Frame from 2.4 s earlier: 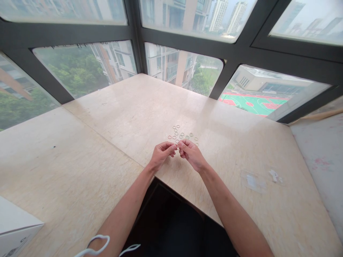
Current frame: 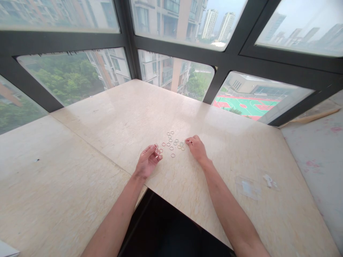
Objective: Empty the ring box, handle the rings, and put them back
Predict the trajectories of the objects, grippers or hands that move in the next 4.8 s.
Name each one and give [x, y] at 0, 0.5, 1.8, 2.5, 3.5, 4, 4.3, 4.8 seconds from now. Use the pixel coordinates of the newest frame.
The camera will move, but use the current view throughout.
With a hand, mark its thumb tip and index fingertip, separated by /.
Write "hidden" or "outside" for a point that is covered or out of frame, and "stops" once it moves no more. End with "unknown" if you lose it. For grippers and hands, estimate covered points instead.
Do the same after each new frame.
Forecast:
thin rose-gold ring: [156, 146] [159, 147] [165, 150] [166, 149] [169, 150] [163, 149] [161, 147] [161, 146]
thin rose-gold ring: [186, 141] [187, 142] [188, 140] [176, 145] [170, 149] [161, 148] [159, 146] [158, 145]
left hand: [155, 146]/[156, 147] [158, 148]/[158, 151] [163, 150]/[164, 152] [165, 150]/[166, 151] [167, 152]/[167, 153] [163, 150]/[164, 152] [160, 147]/[162, 149] [159, 146]/[161, 148]
right hand: [188, 141]/[185, 142] [188, 143]/[186, 145] [188, 140]/[188, 142] [177, 146]/[179, 150] [172, 146]/[174, 147] [177, 133]/[174, 132] [173, 133]/[175, 137] [171, 135]/[171, 137]

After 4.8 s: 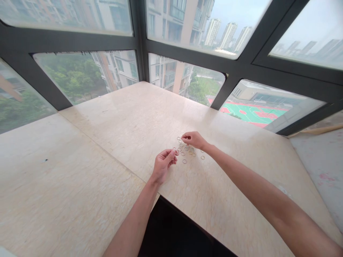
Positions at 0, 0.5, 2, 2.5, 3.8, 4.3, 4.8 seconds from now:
thin rose-gold ring: [176, 151] [181, 155] [183, 158] [185, 159] [186, 160] [183, 158] [170, 149]
thin rose-gold ring: [182, 138] [184, 156] [184, 158] [185, 159] [186, 160] hidden hidden
left hand: [175, 152]/[176, 154] [179, 155]/[180, 156] [183, 159]/[183, 160] [184, 159]/[183, 160] [186, 162]/[187, 163] [184, 159]/[183, 160] [170, 149]/[171, 150]
right hand: [183, 140]/[183, 142] [187, 158]/[187, 160] [185, 160]/[184, 161] [186, 163]/[180, 160] [187, 161]/[182, 161] [186, 140]/[183, 140] [179, 139]/[179, 141]

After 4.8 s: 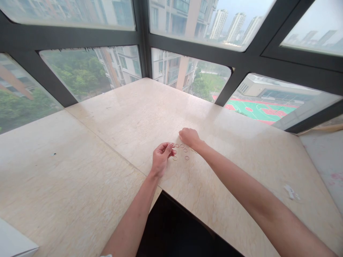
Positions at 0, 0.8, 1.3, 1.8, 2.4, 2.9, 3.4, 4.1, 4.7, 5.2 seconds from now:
thin rose-gold ring: [173, 145] [178, 147] [199, 168] [227, 188] [247, 201] [257, 204] [262, 203] [268, 209] [273, 209] [271, 193]
thin rose-gold ring: [180, 135] [185, 144] [209, 173] [243, 200] [260, 208] [271, 210] hidden hidden hidden hidden
left hand: [172, 145]/[173, 145] [177, 148]/[178, 149] [202, 170]/[201, 171] [238, 193]/[233, 192] [264, 209]/[255, 209] [278, 215]/[268, 210] [281, 212]/[271, 209] [293, 220]/[284, 220] [295, 220]/[285, 217] [287, 202]/[281, 198]
right hand: [182, 135]/[181, 137] [185, 144]/[185, 146] [212, 176]/[211, 178] [248, 202]/[243, 203] [265, 210]/[258, 211] [273, 211]/[266, 212] [286, 215]/[275, 212] [288, 217]/[275, 205] [292, 219]/[285, 216] [289, 203]/[286, 205]

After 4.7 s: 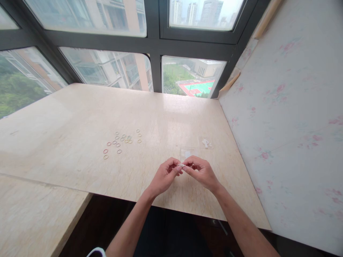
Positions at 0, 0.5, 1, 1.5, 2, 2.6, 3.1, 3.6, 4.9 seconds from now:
thin rose-gold ring: [182, 166] [183, 154] [187, 149] [185, 152] stops
left hand: [183, 167]/[182, 168] [182, 156]/[183, 155] [176, 150]/[178, 147] [175, 151]/[178, 150] [177, 151]/[179, 150] [172, 152]/[176, 151] [116, 151]/[119, 147] [97, 158]/[102, 154] [102, 161]/[107, 160]
right hand: [184, 167]/[183, 167] [184, 156]/[185, 158] [188, 149]/[187, 151] [187, 147]/[185, 148] [191, 144]/[188, 144] [199, 143]/[199, 145] [169, 171]/[166, 173] [162, 179]/[159, 181] [160, 179]/[160, 180]

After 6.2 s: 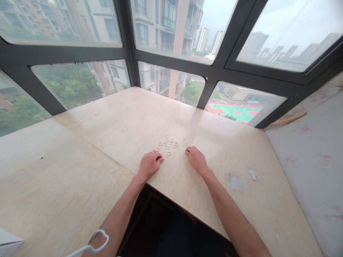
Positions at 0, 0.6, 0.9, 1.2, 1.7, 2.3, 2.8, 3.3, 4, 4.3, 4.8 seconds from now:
thin gold ring: [162, 158] [168, 158] [191, 156] [194, 157] [194, 158] [192, 156] [192, 156] [193, 156] [193, 156] [192, 156] [190, 156]
thin gold ring: [186, 151] [192, 156] [194, 156] [192, 157] [192, 158] [191, 156] [190, 157] [191, 157] [191, 157] [190, 157] [188, 156]
left hand: [162, 159]/[161, 160] [168, 156]/[166, 160] [189, 154]/[187, 158] [191, 155]/[190, 158] [192, 156]/[192, 159] [192, 156]/[189, 157] [191, 156]/[187, 153] [194, 158]/[193, 156] [192, 156]/[191, 158] [190, 155]/[190, 156] [187, 154]/[186, 155]
right hand: [188, 152]/[187, 154] [192, 154]/[192, 158] [195, 154]/[195, 159] [196, 156]/[195, 160] [194, 156]/[193, 160] [192, 156]/[192, 157] [192, 156]/[190, 157] [193, 157]/[193, 158] [194, 156]/[193, 157] [193, 157]/[192, 158] [193, 151]/[191, 150]

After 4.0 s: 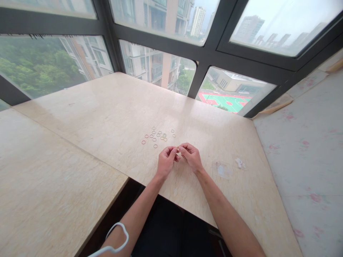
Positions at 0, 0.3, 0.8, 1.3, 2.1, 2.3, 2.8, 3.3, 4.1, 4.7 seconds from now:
thin gold ring: [174, 136] [174, 136] [174, 136] [174, 136] [175, 135] [177, 136] [177, 141] [176, 147] [176, 148] [175, 150]
left hand: [178, 148]/[178, 150] [176, 148]/[176, 148] [173, 146]/[173, 148] [172, 146]/[172, 148] [172, 147]/[173, 148] [172, 147]/[173, 148] [172, 145]/[173, 147] [174, 147]/[174, 147] [176, 149]/[176, 146] [174, 148]/[172, 146]
right hand: [180, 148]/[180, 149] [179, 149]/[178, 150] [180, 143]/[179, 141] [177, 137]/[177, 140] [178, 137]/[180, 139] [179, 138]/[179, 140] [178, 145]/[180, 145] [177, 147]/[180, 150] [176, 148]/[177, 149] [178, 149]/[174, 149]

